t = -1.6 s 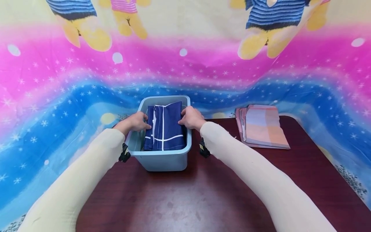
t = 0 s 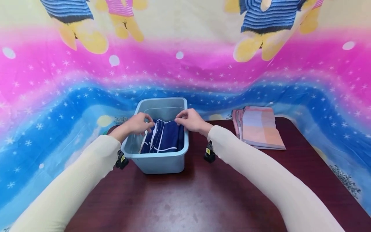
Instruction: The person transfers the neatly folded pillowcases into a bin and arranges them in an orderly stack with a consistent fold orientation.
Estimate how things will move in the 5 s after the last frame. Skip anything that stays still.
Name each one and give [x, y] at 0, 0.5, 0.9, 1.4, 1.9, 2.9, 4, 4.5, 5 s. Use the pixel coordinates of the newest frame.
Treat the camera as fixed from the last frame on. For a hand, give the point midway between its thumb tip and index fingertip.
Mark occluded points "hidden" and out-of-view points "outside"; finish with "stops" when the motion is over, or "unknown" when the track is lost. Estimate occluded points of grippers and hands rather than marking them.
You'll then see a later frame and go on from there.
left hand: [155, 124] [162, 122] [172, 123] [184, 123] [189, 126] [209, 128] [220, 145] [221, 154] [220, 157]
right hand: [177, 120] [183, 119] [190, 121] [197, 122] [204, 122] [221, 121] [239, 125] [249, 131] [250, 135]

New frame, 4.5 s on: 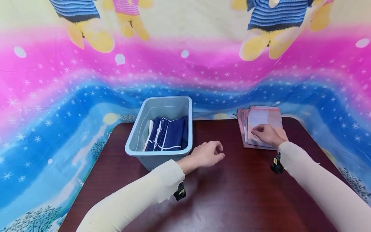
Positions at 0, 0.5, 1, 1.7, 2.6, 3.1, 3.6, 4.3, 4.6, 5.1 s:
pink and peach plaid pillowcase: [263, 126] [262, 127] [263, 127] [260, 130] [254, 136] [254, 138] [248, 141] [242, 146] [238, 149] [237, 149]
left hand: [226, 153] [225, 157] [224, 160] [222, 160] [221, 162] [220, 165] [217, 164] stops
right hand: [254, 131] [256, 135] [254, 140] [253, 144] [249, 149] [248, 152] [245, 156] [239, 163] [236, 166] [237, 160]

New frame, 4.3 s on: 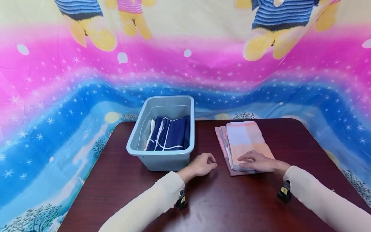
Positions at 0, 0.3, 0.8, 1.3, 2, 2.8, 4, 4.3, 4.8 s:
pink and peach plaid pillowcase: [245, 146] [241, 150] [241, 150] [241, 150] [242, 153] [241, 154] [239, 160] stops
left hand: [218, 164] [217, 165] [217, 164] [218, 163] [218, 162] [216, 151] [222, 153] stops
right hand: [241, 163] [238, 167] [239, 160] [258, 140] [258, 149] [256, 151] [254, 151] [257, 154] [256, 155]

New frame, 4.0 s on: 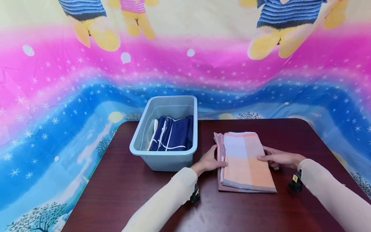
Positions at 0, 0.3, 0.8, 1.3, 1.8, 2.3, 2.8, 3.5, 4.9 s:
pink and peach plaid pillowcase: [243, 160] [243, 161] [244, 161] [244, 161] [244, 160] [244, 158] [244, 156] [245, 147] [239, 135]
left hand: [225, 154] [225, 154] [224, 155] [225, 156] [225, 156] [224, 152] [223, 150] [224, 142] [218, 125]
right hand: [258, 152] [261, 155] [261, 156] [261, 155] [259, 152] [259, 150] [260, 147] [263, 138] [259, 125]

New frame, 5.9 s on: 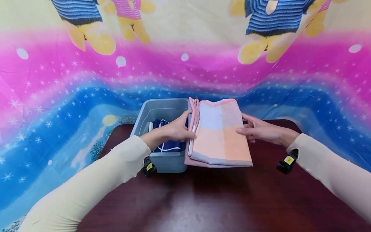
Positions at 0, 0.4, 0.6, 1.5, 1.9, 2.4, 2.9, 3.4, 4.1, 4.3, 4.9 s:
pink and peach plaid pillowcase: [218, 132] [211, 132] [209, 132] [200, 130] [194, 130] [188, 126] [179, 123] [172, 120] [166, 116] [166, 116] [163, 113]
left hand: [197, 122] [189, 123] [188, 123] [180, 121] [175, 120] [169, 116] [162, 114] [157, 110] [151, 106] [150, 107] [146, 105]
right hand: [236, 122] [230, 121] [228, 121] [220, 120] [215, 119] [209, 116] [202, 114] [195, 111] [189, 107] [188, 107] [182, 106]

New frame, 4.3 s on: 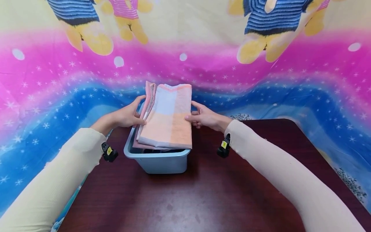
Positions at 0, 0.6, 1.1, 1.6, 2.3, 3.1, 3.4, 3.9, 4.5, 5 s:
pink and peach plaid pillowcase: [165, 116] [162, 113] [161, 119] [161, 121] [162, 123] [161, 125] [161, 126] [161, 127] [161, 129] [161, 130]
left hand: [149, 107] [145, 106] [145, 112] [146, 115] [147, 117] [147, 121] [147, 122] [148, 124] [147, 126] [147, 127]
right hand: [187, 107] [181, 106] [181, 113] [180, 116] [181, 116] [181, 117] [180, 118] [180, 119] [180, 121] [179, 124]

